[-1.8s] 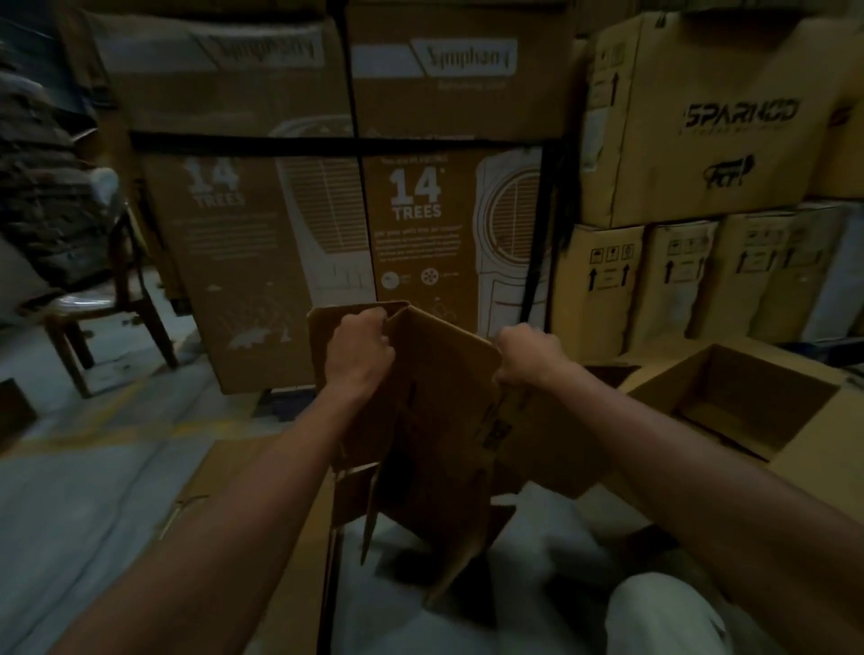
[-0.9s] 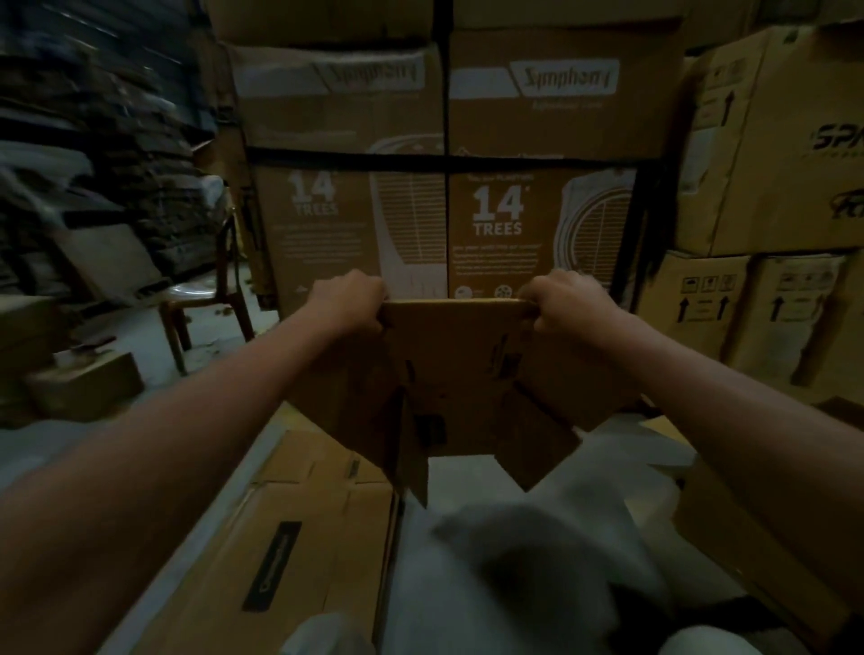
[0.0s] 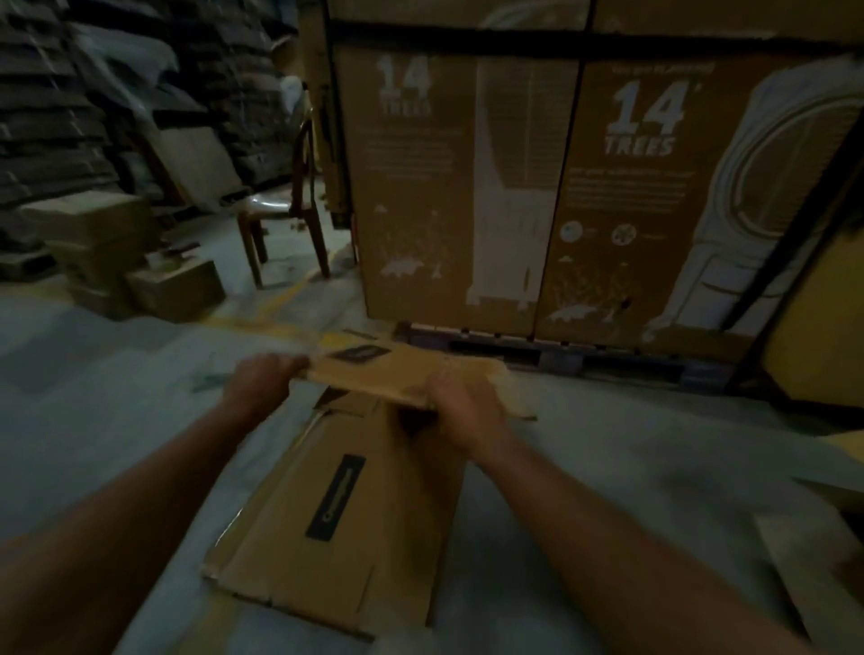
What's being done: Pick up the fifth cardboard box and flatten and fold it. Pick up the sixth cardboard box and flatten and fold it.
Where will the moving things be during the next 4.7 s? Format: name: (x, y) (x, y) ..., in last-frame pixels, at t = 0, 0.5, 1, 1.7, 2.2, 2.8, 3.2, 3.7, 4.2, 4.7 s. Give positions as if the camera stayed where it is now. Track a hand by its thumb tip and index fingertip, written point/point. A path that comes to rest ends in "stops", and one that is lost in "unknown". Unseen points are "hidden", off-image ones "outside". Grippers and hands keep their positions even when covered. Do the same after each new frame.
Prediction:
brown Crompton cardboard box with torn patch: (398, 374) (376, 466) (369, 468) (369, 480) (381, 480) stops
left hand: (276, 376)/(306, 359) (274, 504)/(294, 479) (242, 559)/(263, 528) (349, 633)/(345, 619) (411, 558)/(412, 510) (620, 534)/(627, 456) outside outside outside outside
right hand: (439, 410)/(428, 404) (453, 569)/(449, 572) (429, 566)/(412, 545) outside/(398, 632) (405, 563)/(418, 510) (618, 544)/(650, 468) outside outside outside outside

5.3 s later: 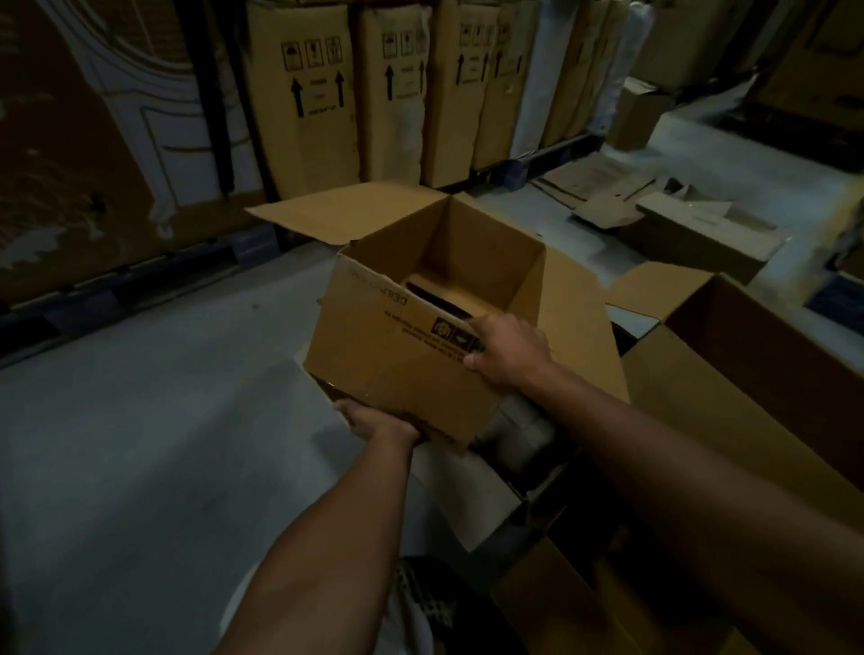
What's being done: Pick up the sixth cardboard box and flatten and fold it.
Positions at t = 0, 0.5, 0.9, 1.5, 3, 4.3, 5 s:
brown Crompton cardboard box: (439, 311) (389, 285) (263, 269) (78, 434) (130, 490) (167, 507) (179, 458)
left hand: (340, 395)/(374, 401) (319, 401)/(356, 383) (247, 424)/(280, 400) outside/(35, 587) outside (26, 637)/outside (90, 636)/outside
right hand: (465, 350)/(458, 327) (383, 309)/(378, 296) (199, 261)/(188, 245) outside (160, 557)/(154, 492) (193, 495)/(207, 453) (224, 544)/(255, 511)

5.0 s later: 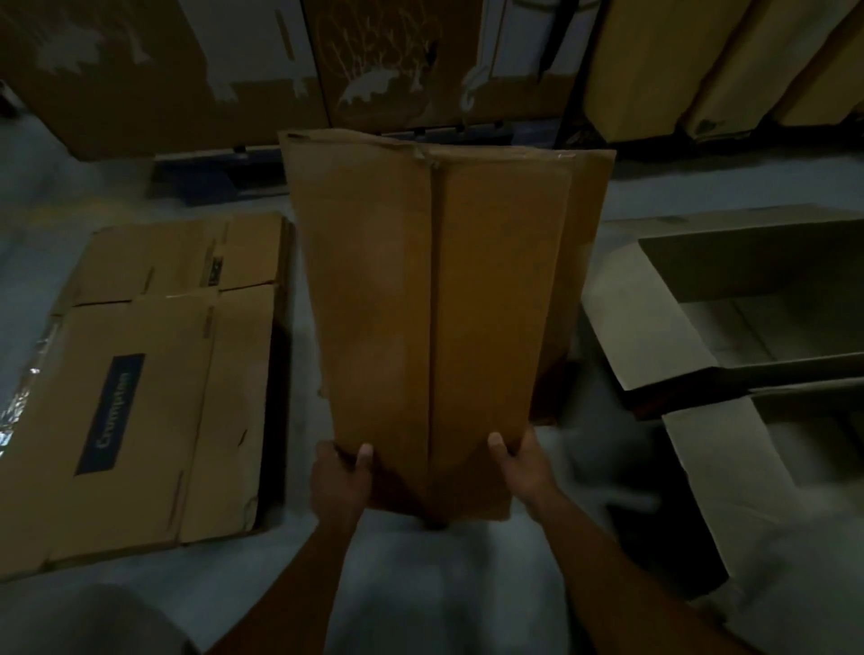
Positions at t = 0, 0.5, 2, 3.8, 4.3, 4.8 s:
brown Crompton cardboard box: (432, 324) (427, 374) (426, 413) (429, 381) (421, 398) (423, 422)
left hand: (365, 439)/(347, 454) (395, 461)/(346, 460) (414, 561)/(342, 484) (388, 442)/(370, 429) (376, 445)/(368, 455) (389, 560)/(353, 511)
right hand: (487, 428)/(510, 411) (478, 465)/(520, 402) (493, 545)/(519, 464) (533, 485)/(529, 492) (532, 428)/(539, 414) (516, 548)/(526, 484)

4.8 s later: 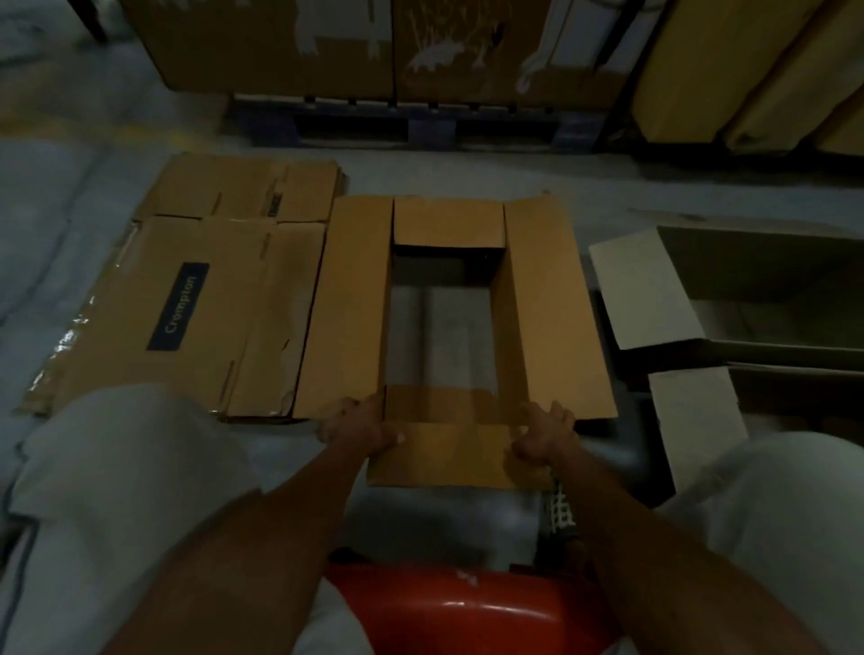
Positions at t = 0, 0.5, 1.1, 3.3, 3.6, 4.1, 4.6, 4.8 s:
brown Crompton cardboard box: (448, 338) (449, 337) (449, 346) (457, 330) (451, 306) (483, 215) (503, 134) (495, 84)
left hand: (406, 437)/(380, 401) (413, 437)/(381, 396) (399, 323)/(383, 279) (419, 359)/(414, 313) (517, 379)/(478, 334) (491, 149)/(517, 161) outside outside
right hand: (509, 443)/(524, 402) (486, 467)/(503, 442) (485, 337)/(500, 305) (541, 404)/(539, 418) (529, 336)/(537, 347) (510, 119)/(523, 135) outside outside

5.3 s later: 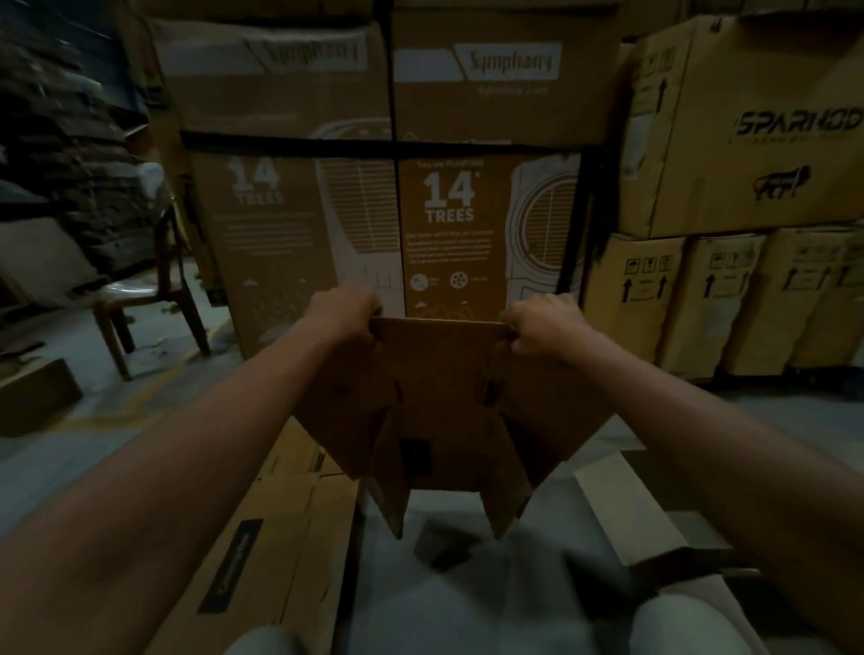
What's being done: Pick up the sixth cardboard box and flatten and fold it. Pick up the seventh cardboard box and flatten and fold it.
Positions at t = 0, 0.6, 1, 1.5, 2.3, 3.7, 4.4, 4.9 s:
brown Crompton cardboard box: (445, 398) (316, 334) (266, 385) (259, 487) (264, 533) (307, 507) hidden hidden
left hand: (379, 339)/(373, 322) (269, 309)/(276, 288) (164, 410)/(187, 397) (136, 597)/(174, 553) outside/(183, 632) (465, 479)/(476, 443) outside outside
right hand: (499, 340)/(504, 321) (382, 320)/(377, 306) (317, 399)/(305, 386) (323, 558)/(319, 540) outside/(308, 620) (469, 482)/(477, 434) outside outside

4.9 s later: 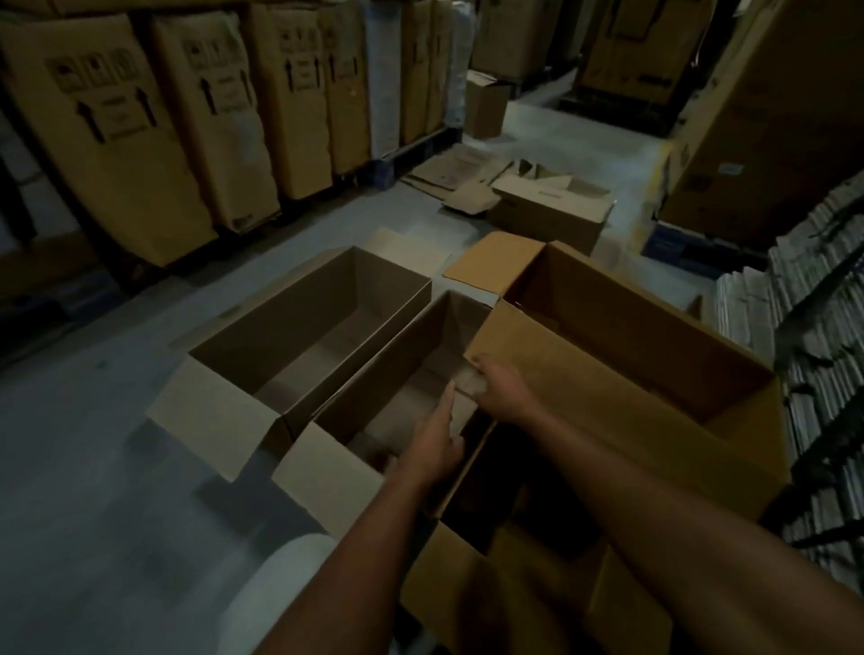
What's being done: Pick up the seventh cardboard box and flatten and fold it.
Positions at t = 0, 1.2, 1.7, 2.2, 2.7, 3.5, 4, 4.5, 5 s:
long brown cardboard box: (628, 365) (578, 404) (618, 420) (606, 429) (584, 431) (186, 311) hidden hidden outside
left hand: (462, 435)/(455, 378) (456, 421)/(433, 406) (479, 456)/(478, 461) (440, 427)/(433, 448) (438, 437)/(468, 456) (149, 442)/(241, 400) outside outside outside
right hand: (477, 391)/(478, 353) (557, 461)/(549, 459) (461, 441)/(473, 428) (498, 444)/(498, 416) (482, 460)/(484, 432) (244, 327)/(225, 311) outside outside outside

